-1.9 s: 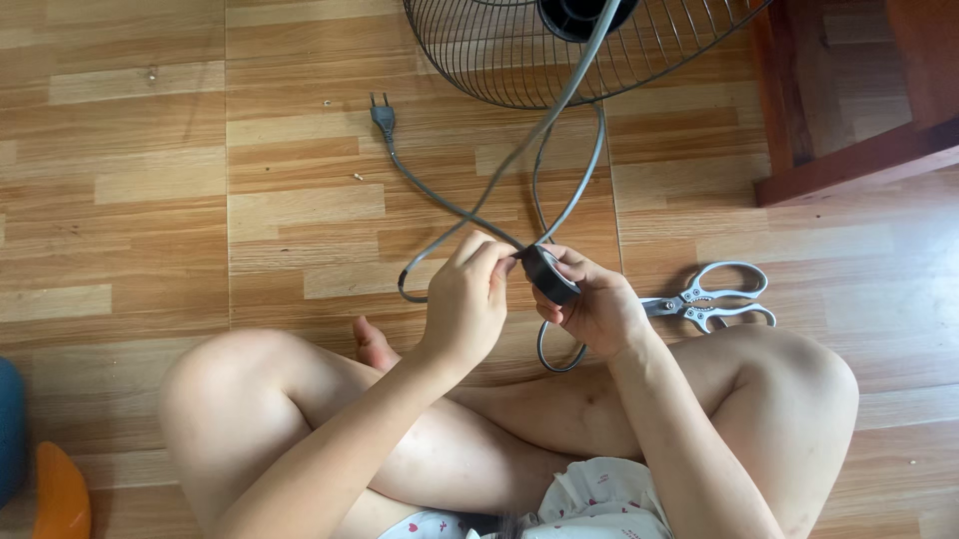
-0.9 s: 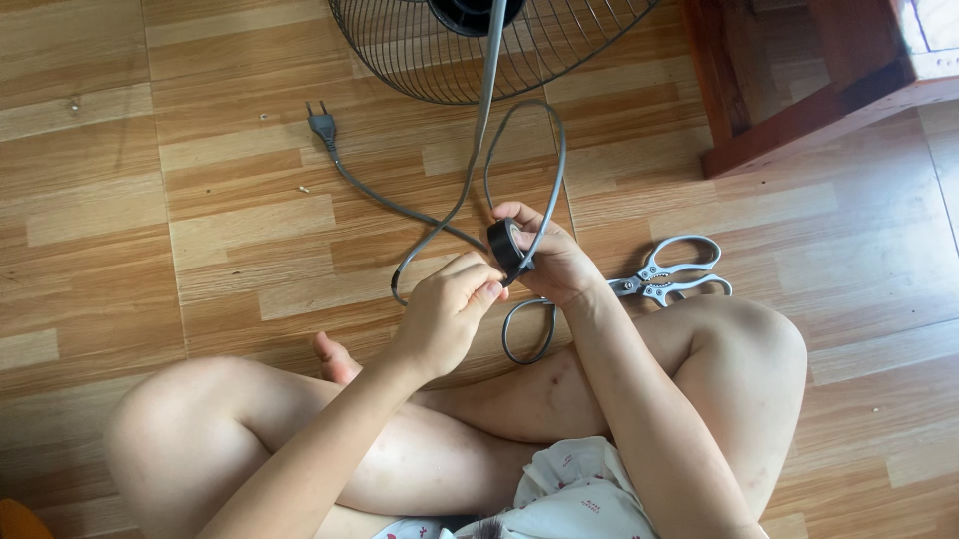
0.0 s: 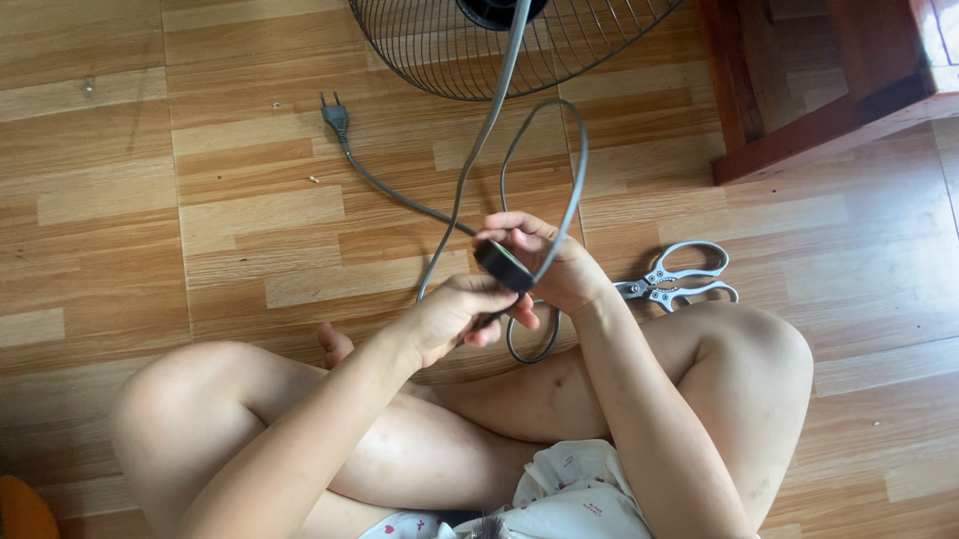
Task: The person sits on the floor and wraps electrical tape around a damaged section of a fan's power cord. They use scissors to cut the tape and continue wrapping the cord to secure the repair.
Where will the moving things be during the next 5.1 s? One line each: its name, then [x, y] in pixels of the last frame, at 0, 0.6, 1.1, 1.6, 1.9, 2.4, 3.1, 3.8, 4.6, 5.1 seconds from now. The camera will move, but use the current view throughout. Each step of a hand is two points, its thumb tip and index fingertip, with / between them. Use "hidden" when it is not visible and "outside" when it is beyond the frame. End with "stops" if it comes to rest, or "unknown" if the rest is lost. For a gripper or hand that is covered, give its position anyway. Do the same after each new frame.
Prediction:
black electrical tape roll: [503, 265] [507, 280] [490, 220] [550, 240] [551, 261] [543, 276] [518, 270] [502, 242] [513, 247] [526, 257]
gray power cord with plug: [545, 265] [477, 242] [521, 261] [503, 270] [545, 239] [536, 243] [520, 239] [528, 259] [551, 238] [541, 227]
left hand: [512, 290]/[526, 307] [499, 282]/[506, 296] [493, 255]/[504, 277] [495, 255]/[504, 283] [498, 249]/[499, 276] [491, 256]/[510, 262] [481, 255]/[485, 249] [496, 273]/[493, 278] [502, 275]/[500, 289] [496, 265]/[498, 272]
right hand: [519, 232]/[492, 220] [502, 247]/[523, 253] [495, 220]/[486, 186] [560, 260]/[562, 204] [567, 285]/[555, 247] [541, 299]/[558, 280] [526, 285]/[528, 278] [515, 273]/[518, 251] [566, 259]/[535, 226] [528, 273]/[538, 253]

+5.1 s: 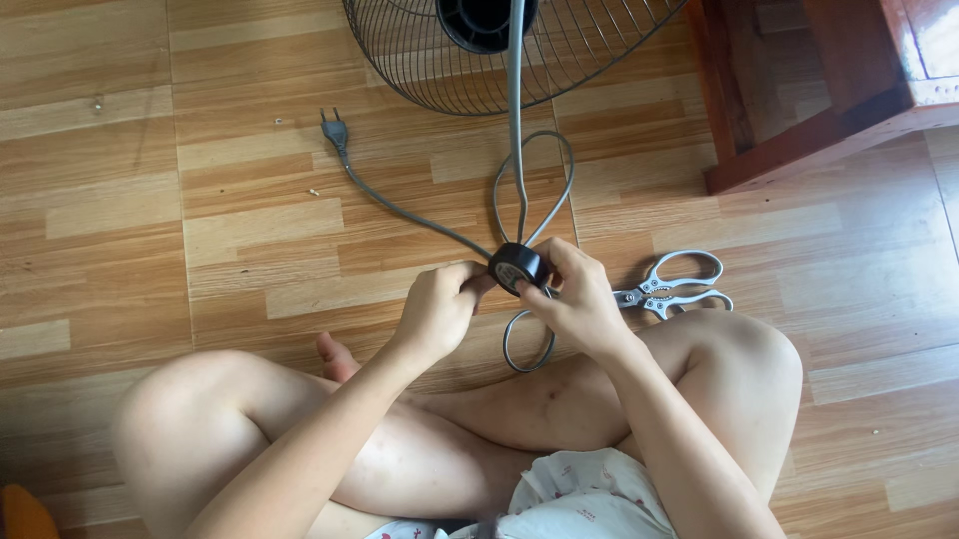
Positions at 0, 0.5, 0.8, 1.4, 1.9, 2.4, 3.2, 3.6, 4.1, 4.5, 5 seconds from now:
black electrical tape roll: [518, 269] [541, 278] [542, 283] [526, 277] [516, 268] [531, 253] [516, 255] [524, 246] [541, 233] [559, 231] [534, 256]
gray power cord with plug: [533, 240] [527, 253] [526, 253] [537, 256] [536, 256] [553, 280] [553, 271] [507, 291] [547, 296] [522, 240] [536, 238]
left hand: [490, 277]/[493, 284] [496, 268]/[500, 280] [490, 268]/[497, 280] [496, 275]/[499, 287] [503, 287]/[500, 295] [520, 296]/[516, 297] [516, 297]/[526, 269] [485, 283]/[495, 275] [543, 279]/[525, 289] [511, 239]/[522, 265] [513, 265]/[520, 290]
right hand: [521, 285]/[531, 266] [548, 296]/[554, 274] [547, 295]/[553, 279] [518, 282]/[535, 271] [510, 292]/[527, 264] [524, 296]/[533, 245] [565, 233]/[586, 214] [527, 247]/[516, 208] [547, 233]/[536, 190] [568, 261]/[549, 208] [529, 272]/[537, 247]

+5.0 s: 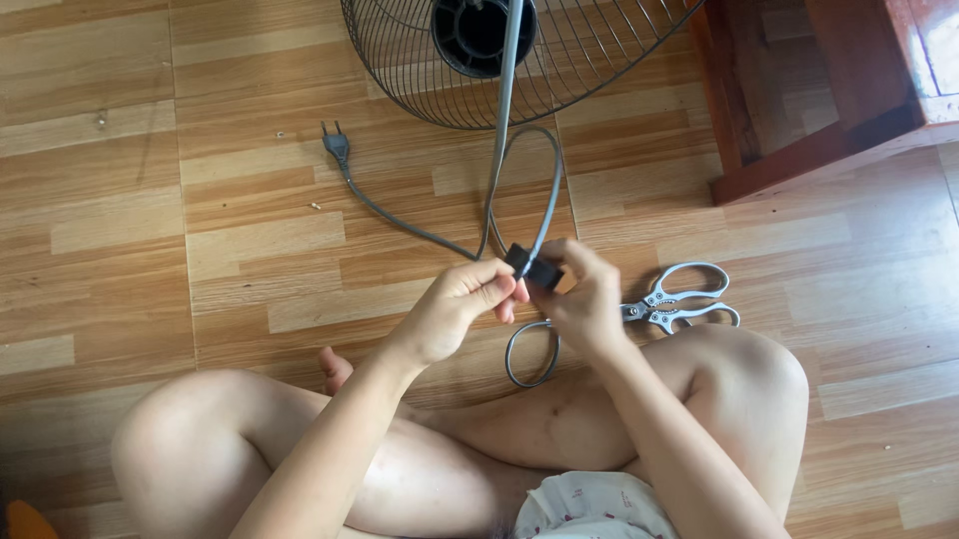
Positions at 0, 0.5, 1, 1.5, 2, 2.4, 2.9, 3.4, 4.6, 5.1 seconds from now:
black electrical tape roll: [533, 268] [508, 274] [508, 258] [516, 247] [521, 247] [536, 255] [531, 273] [507, 255] [498, 271] [530, 252]
gray power cord with plug: [535, 252] [548, 262] [545, 268] [543, 272] [542, 275] [570, 220] [534, 238] [536, 266] [537, 292] [545, 290]
left hand: [512, 280]/[519, 304] [517, 307]/[511, 318] [511, 295]/[511, 277] [514, 289]/[499, 284] [514, 286]/[511, 294] [501, 256]/[512, 269] [493, 247]/[502, 270] [503, 280]/[495, 302] [506, 296]/[490, 305] [493, 276]/[490, 304]
right hand: [528, 284]/[537, 259] [539, 274]/[534, 244] [560, 233]/[613, 176] [520, 243]/[526, 207] [527, 250]/[533, 201] [549, 304]/[566, 234] [532, 313]/[548, 287] [522, 279]/[512, 254] [513, 264]/[505, 236] [557, 268]/[554, 212]

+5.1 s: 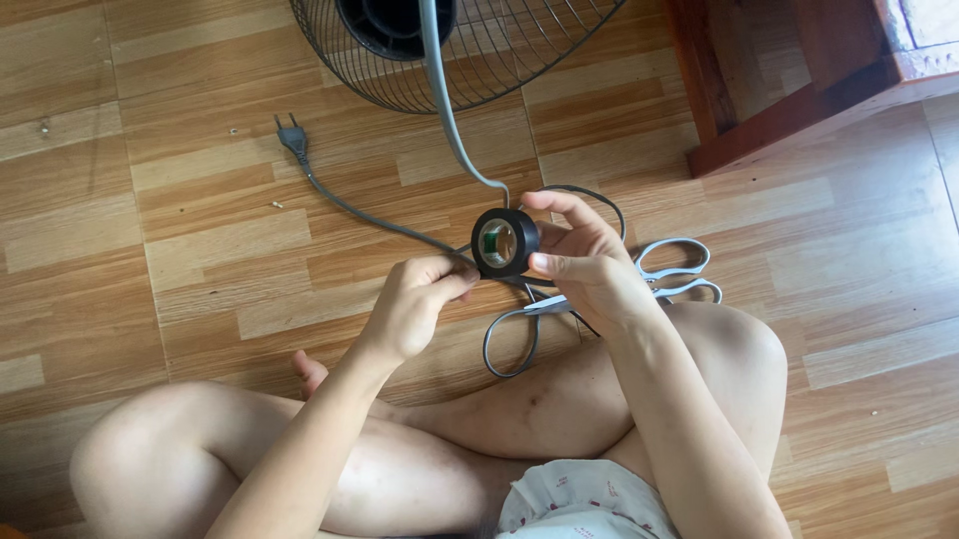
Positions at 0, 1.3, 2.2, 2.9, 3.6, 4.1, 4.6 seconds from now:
black electrical tape roll: [505, 243] [500, 253] [481, 270] [472, 260] [482, 273] [478, 226] [471, 289]
gray power cord with plug: [524, 280] [529, 283] [534, 260] [533, 246] [533, 230] [517, 244] [504, 262]
left hand: [470, 269]/[469, 297] [491, 290]/[484, 319] [468, 259]/[470, 231] [469, 240]/[480, 228] [498, 308]/[501, 276] [470, 300]/[495, 250] [458, 255]/[478, 278]
right hand: [533, 259]/[528, 199] [492, 292]/[488, 262] [508, 270]/[516, 261] [511, 252]/[520, 246] [519, 223]/[525, 228] [541, 221]/[550, 227] [517, 241]/[527, 243]

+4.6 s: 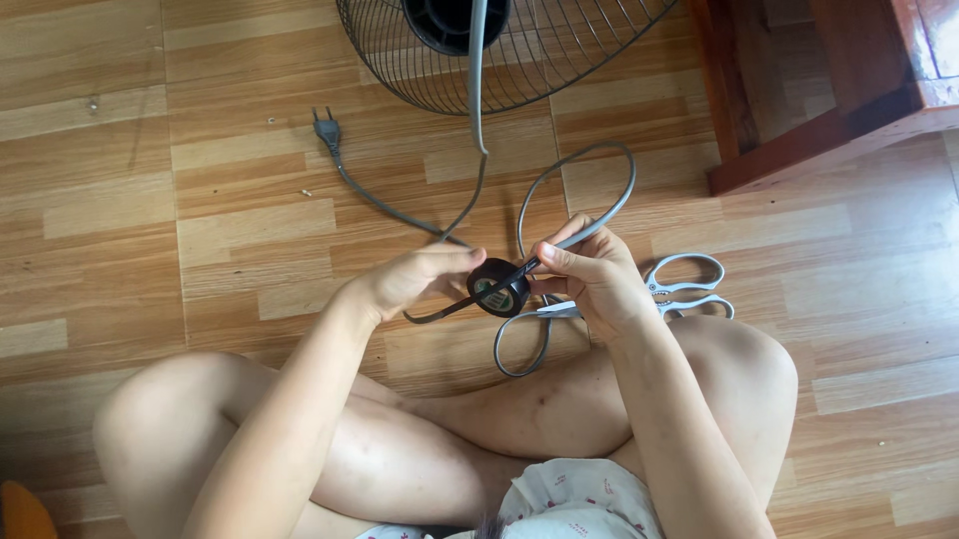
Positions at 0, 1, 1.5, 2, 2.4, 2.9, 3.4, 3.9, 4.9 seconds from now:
black electrical tape roll: [498, 287] [481, 263] [493, 268] [506, 289] [512, 267] [506, 290] [510, 291] [488, 271] [516, 290]
gray power cord with plug: [532, 264] [543, 251] [540, 238] [539, 234] [530, 252] [524, 265] [525, 265] [523, 267] [519, 259]
left hand: [488, 253]/[504, 279] [492, 284]/[468, 270] [501, 293]/[497, 273] [515, 330]/[516, 301] [549, 357]/[547, 340] [483, 257]/[507, 261] [493, 253]/[523, 273] [485, 265]/[468, 272] [533, 330]/[528, 321]
right hand: [546, 244]/[555, 247] [535, 253]/[525, 237] [520, 244]/[519, 243] [525, 233]/[529, 236] [540, 233]/[541, 230] [533, 246]/[530, 251] [533, 245]/[532, 250] [532, 247]/[533, 249] [516, 242]/[526, 244]

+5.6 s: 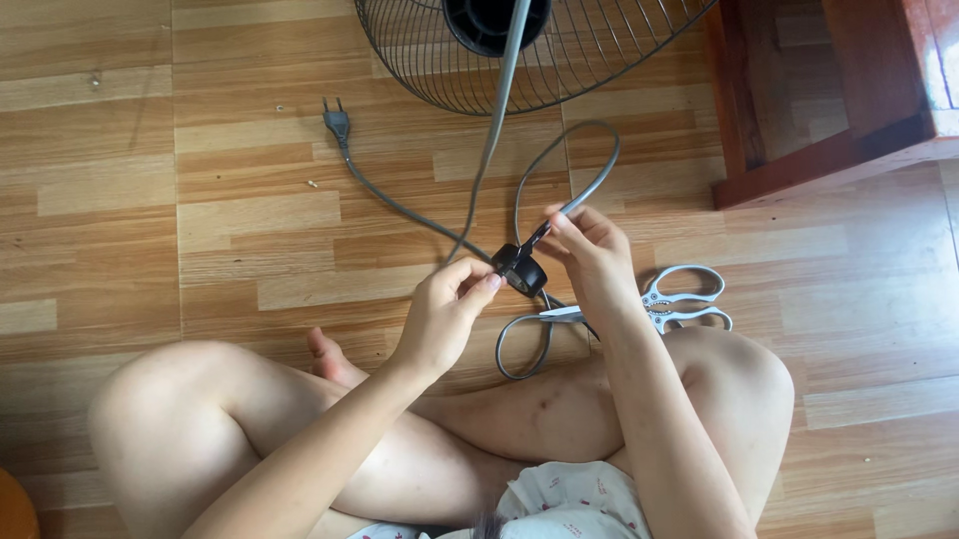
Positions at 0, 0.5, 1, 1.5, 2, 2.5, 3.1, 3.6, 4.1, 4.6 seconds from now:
black electrical tape roll: [518, 271] [505, 280] [505, 290] [508, 266] [514, 252] [516, 245] [527, 248] [543, 310] [540, 343] [554, 340]
gray power cord with plug: [536, 237] [517, 228] [531, 249] [541, 261] [552, 271] [559, 252] [606, 225] [585, 283] [558, 268] [537, 286]
left hand: [494, 280]/[498, 288] [478, 251]/[479, 261] [478, 264]/[486, 268] [497, 270]/[496, 274] [503, 290]/[497, 288] [503, 274]/[499, 277] [521, 274]/[519, 282] [531, 295]/[543, 295] [566, 283]/[555, 298] [553, 266]/[542, 291]
right hand: [557, 216]/[548, 214] [521, 270]/[515, 279] [513, 287]/[509, 293] [506, 290]/[508, 283] [517, 284]/[521, 257] [566, 241]/[528, 225] [513, 256]/[525, 236] [522, 322]/[553, 305] [529, 362]/[554, 339] [564, 359]/[560, 341]

